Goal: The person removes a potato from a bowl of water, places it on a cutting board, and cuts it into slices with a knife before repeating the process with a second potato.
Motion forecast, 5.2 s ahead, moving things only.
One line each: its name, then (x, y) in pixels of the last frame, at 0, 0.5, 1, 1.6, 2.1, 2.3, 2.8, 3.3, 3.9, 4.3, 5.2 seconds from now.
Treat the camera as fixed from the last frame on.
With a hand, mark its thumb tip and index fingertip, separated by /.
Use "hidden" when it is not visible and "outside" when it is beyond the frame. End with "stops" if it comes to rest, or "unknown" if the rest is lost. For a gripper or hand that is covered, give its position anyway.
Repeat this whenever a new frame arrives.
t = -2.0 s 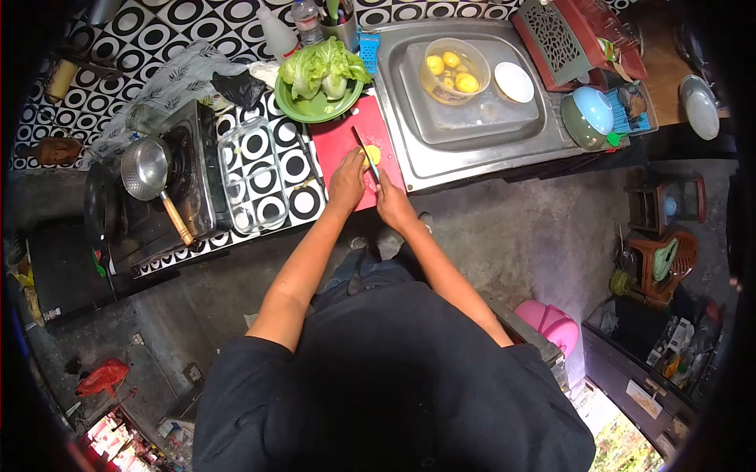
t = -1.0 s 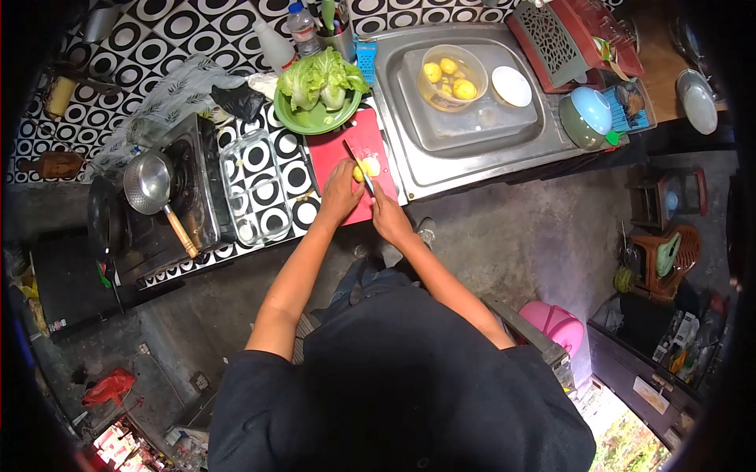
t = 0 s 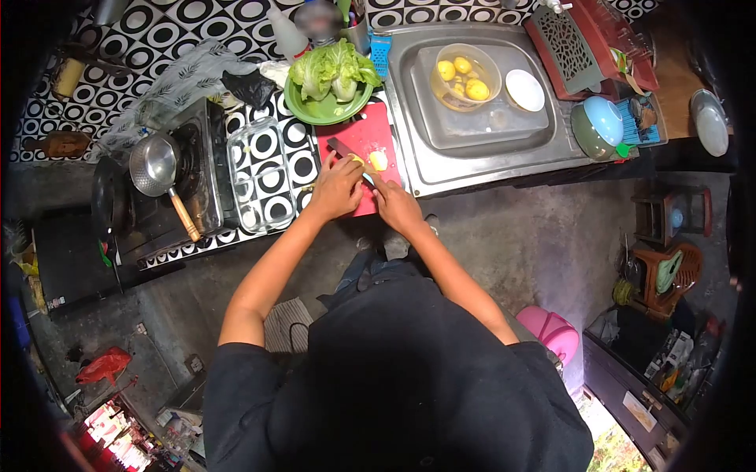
kitchen knife: (352, 163) (372, 170) (413, 166) (426, 154) (424, 152) (421, 154) (405, 157) (395, 169) (375, 183) (367, 188) (367, 189)
peeled potato: (354, 172) (357, 178) (356, 173) (368, 166) (362, 170) stops
oval potato slice: (357, 159) (350, 145) stops
left hand: (359, 185)/(362, 171) (355, 163)/(355, 155) (361, 164)/(359, 149) (379, 165)/(370, 159) (377, 171)/(373, 163) (351, 161)/(346, 149) (349, 150)/(339, 144) (353, 179)/(345, 162) (363, 180)/(355, 164) (358, 183)/(354, 169) (355, 185)/(350, 169)
right hand: (376, 194)/(373, 171) (390, 192)/(385, 174) (440, 200)/(435, 179) (453, 188)/(448, 166) (453, 185)/(446, 164) (450, 186)/(443, 166) (433, 192)/(429, 170) (416, 200)/(417, 182) (395, 217)/(395, 197) (389, 222)/(387, 199) (388, 222)/(386, 200)

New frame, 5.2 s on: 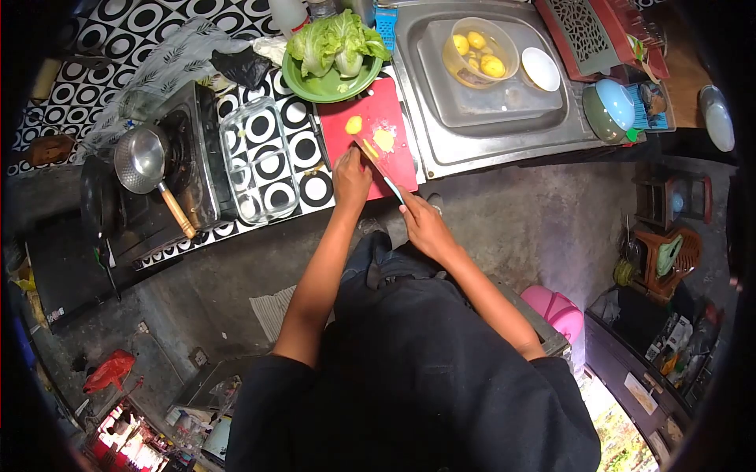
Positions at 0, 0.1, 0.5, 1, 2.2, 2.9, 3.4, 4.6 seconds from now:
kitchen knife: (380, 172) (380, 173) (382, 169) (383, 168) (379, 154) (382, 163) (382, 161) (378, 155)
right hand: (404, 208)/(401, 184) (404, 208)/(400, 184) (406, 206)/(402, 184) (413, 214)/(403, 179) (417, 207)/(404, 171) (414, 209)/(401, 172) (417, 211)/(403, 172) (411, 200)/(399, 164)

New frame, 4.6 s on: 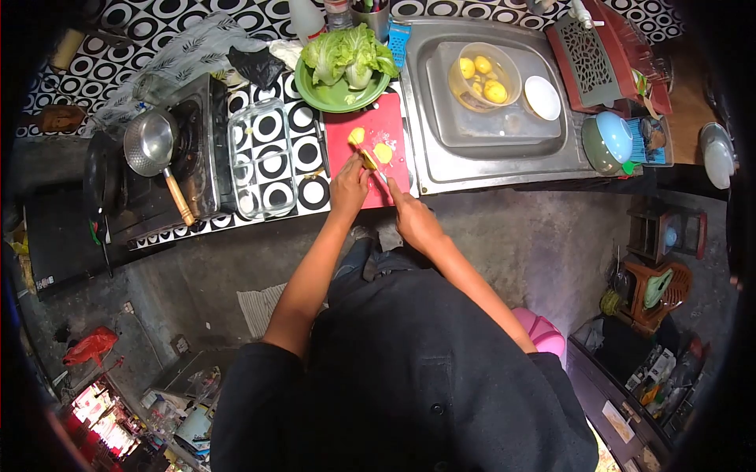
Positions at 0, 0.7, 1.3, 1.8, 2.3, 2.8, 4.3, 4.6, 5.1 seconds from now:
kitchen knife: (376, 168) (375, 170) (372, 164) (371, 163) (372, 165) (353, 169) (345, 165) (345, 161) (342, 159)
peeled potato: (367, 160) (367, 161) (367, 161) (367, 162) (366, 160) (347, 165) stops
left hand: (368, 171)/(362, 161) (368, 171)/(362, 161) (369, 170)/(362, 158) (369, 171)/(362, 160) (370, 171)/(359, 156) (354, 179)/(336, 163) (351, 174)/(346, 165) stops
right hand: (403, 213)/(395, 177) (404, 214)/(395, 178) (402, 208)/(392, 173) (403, 209)/(394, 174) (401, 204)/(392, 171) (389, 202)/(375, 171) (384, 196)/(361, 163) (384, 196)/(361, 161) (376, 192)/(357, 160)

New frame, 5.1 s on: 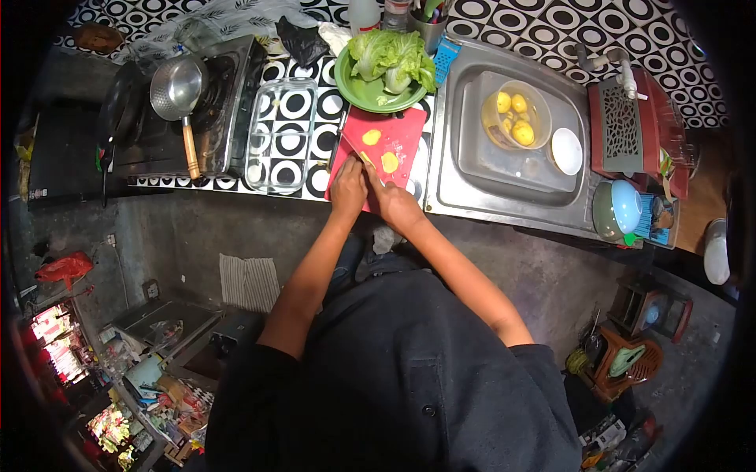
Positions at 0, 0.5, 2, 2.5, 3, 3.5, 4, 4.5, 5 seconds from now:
kitchen knife: (359, 157) (369, 166) (366, 162) (360, 157) (356, 152) (367, 167) (370, 168) (368, 165) (366, 162)
right hand: (383, 198)/(373, 162) (396, 210)/(383, 172) (393, 203)/(380, 165) (389, 196)/(375, 159) (384, 193)/(372, 157) (394, 214)/(384, 175) (396, 212)/(386, 175) (394, 206)/(382, 172) (392, 204)/(382, 169)

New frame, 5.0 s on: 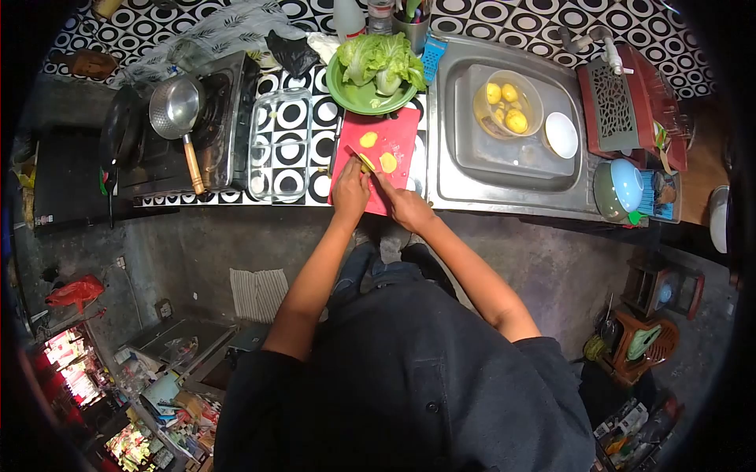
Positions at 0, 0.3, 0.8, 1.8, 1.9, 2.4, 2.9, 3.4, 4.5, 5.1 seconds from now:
kitchen knife: (365, 164) (364, 163) (359, 155) (346, 140) (345, 137) (355, 134) (379, 158) (384, 180) stops
right hand: (393, 203)/(380, 170) (392, 204)/(379, 168) (388, 197)/(375, 164) (367, 178)/(359, 144) (366, 176)/(360, 143) (365, 163)/(369, 147) (384, 195)/(391, 181) (396, 210)/(398, 194) (402, 210)/(401, 195) (403, 211)/(402, 196)

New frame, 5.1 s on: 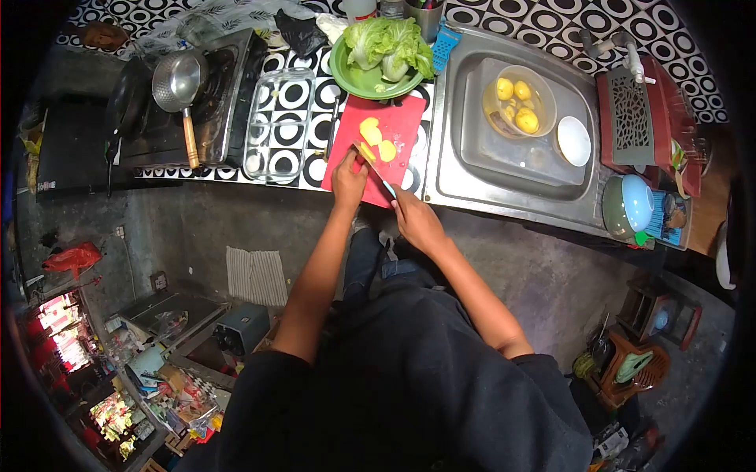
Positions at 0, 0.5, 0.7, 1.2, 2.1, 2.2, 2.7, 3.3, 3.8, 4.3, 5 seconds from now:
kitchen knife: (376, 171) (374, 170) (376, 166) (391, 165) (363, 169) stops
left hand: (368, 164)/(359, 146) (368, 165)/(356, 145) (367, 163)/(357, 143) (359, 158)/(353, 152) (361, 155)/(361, 159) (360, 155)/(360, 161) (359, 154)/(361, 145) stops
right hand: (395, 202)/(396, 186) (400, 204)/(395, 177) (401, 204)/(395, 176) (407, 209)/(409, 181) (363, 211)/(372, 188) (361, 212)/(370, 189) (357, 213)/(369, 187) (351, 223)/(367, 186) stops

